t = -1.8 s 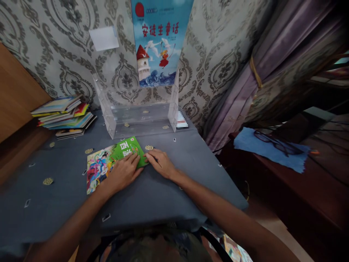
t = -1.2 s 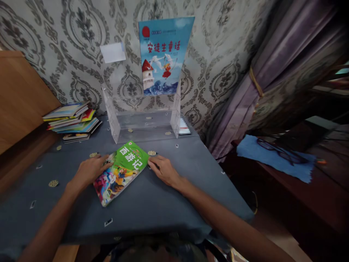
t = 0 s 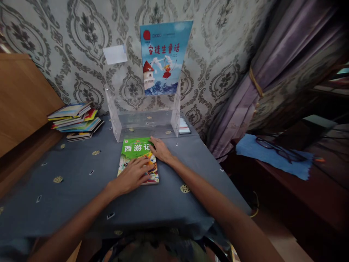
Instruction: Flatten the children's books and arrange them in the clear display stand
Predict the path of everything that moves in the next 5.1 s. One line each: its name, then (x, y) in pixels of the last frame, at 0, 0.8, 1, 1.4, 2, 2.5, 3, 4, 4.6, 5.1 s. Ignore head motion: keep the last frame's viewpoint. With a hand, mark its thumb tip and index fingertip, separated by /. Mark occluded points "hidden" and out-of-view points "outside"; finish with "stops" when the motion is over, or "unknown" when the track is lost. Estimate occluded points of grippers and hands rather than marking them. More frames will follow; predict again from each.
green children's book: (137, 159) (138, 159) (138, 158) (138, 158) (138, 159) (138, 159) (138, 160) (139, 165) (144, 148) (146, 157)
left hand: (149, 175)/(155, 167) (153, 184)/(156, 171) (152, 183)/(156, 171) (151, 177)/(155, 171) (152, 184)/(155, 173) (149, 169)/(154, 163) (150, 152)/(152, 145) (128, 147)/(127, 148) (118, 127)/(129, 131) (119, 134)/(128, 135)
right hand: (149, 145)/(147, 142) (158, 162)/(151, 161) (159, 165)/(152, 164) (159, 163)/(152, 162) (156, 169)/(152, 170) (155, 169)/(152, 172) (155, 170)/(152, 171) (145, 157)/(148, 145) (169, 132)/(160, 139) (170, 140)/(159, 143)

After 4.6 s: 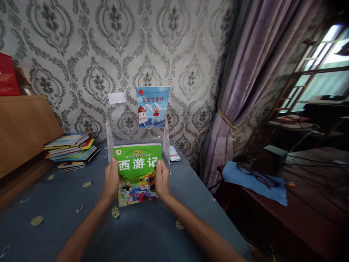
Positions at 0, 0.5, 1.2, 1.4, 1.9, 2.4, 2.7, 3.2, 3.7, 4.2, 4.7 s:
green children's book: (138, 177) (140, 186) (136, 186) (136, 184) (142, 156) (146, 169) stops
left hand: (116, 157)/(125, 160) (115, 163)/(123, 163) (118, 180)/(121, 182) (119, 174)/(121, 179) (123, 144)/(129, 151) (135, 160)/(136, 164) (137, 162)/(137, 165) (132, 172)/(135, 175) (129, 113)/(127, 113) (141, 105)/(141, 109) (123, 150)/(133, 153)
right hand: (159, 161)/(152, 167) (160, 169)/(151, 171) (156, 165)/(152, 175) (154, 163)/(153, 173) (159, 142)/(157, 147) (162, 160)/(158, 159) (163, 160)/(159, 161) (164, 166)/(160, 167) stops

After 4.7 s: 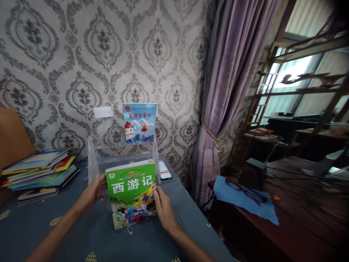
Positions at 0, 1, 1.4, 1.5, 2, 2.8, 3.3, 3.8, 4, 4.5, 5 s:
green children's book: (133, 198) (136, 127) (138, 127) (139, 127) (140, 130) (138, 131) (138, 133) (140, 137) stops
left hand: (103, 173)/(117, 175) (122, 127)/(125, 129) (125, 127)/(127, 127) (127, 127)/(127, 128) (129, 130)/(130, 129) (129, 130)/(130, 131) (129, 131)/(131, 135) (130, 133)/(132, 141) (130, 135)/(129, 140) (130, 136)/(125, 137) (130, 136)/(125, 138)
right hand: (154, 190)/(149, 190) (155, 127)/(153, 134) (156, 127)/(151, 130) (156, 127)/(151, 131) (157, 129)/(153, 134) (155, 129)/(153, 135) (155, 131)/(152, 136) (156, 136)/(153, 134) (156, 136)/(153, 133) (156, 139)/(151, 135) (155, 140)/(152, 135)

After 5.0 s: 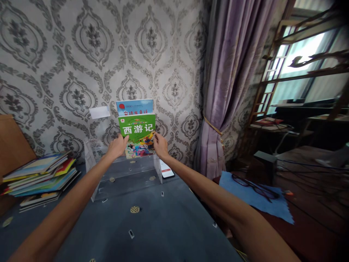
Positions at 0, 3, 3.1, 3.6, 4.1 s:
left hand: (127, 136)/(122, 138) (120, 125)/(125, 127) stops
right hand: (154, 138)/(151, 133) (154, 119)/(149, 125) stops

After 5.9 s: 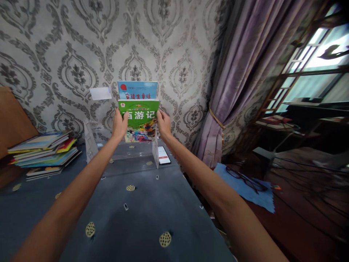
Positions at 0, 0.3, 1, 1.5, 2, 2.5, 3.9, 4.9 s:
blue book with cream panel and barcode: (39, 141) (39, 141) (39, 141) (39, 141) (39, 141) (41, 141) (43, 142) (36, 162)
left hand: (128, 111)/(124, 107) (126, 113)/(122, 107) (126, 179)/(128, 173) (127, 190)/(132, 184) (120, 182)/(127, 178) (45, 152)/(41, 148) (43, 150)/(38, 152) (45, 180)/(46, 180)
right hand: (158, 110)/(154, 110) (158, 113)/(155, 113) (130, 188)/(126, 187) (126, 208)/(126, 206) (128, 202)/(126, 207) (128, 201)/(125, 205) (129, 198)/(124, 201) (127, 201)/(125, 202)

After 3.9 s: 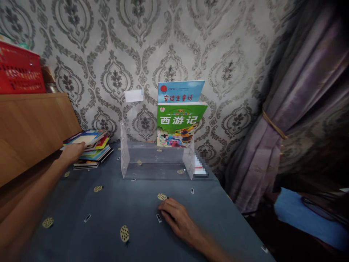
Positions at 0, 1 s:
blue book with cream panel and barcode: (85, 139) (79, 155)
left hand: (86, 147)/(83, 148) (86, 173)/(86, 173)

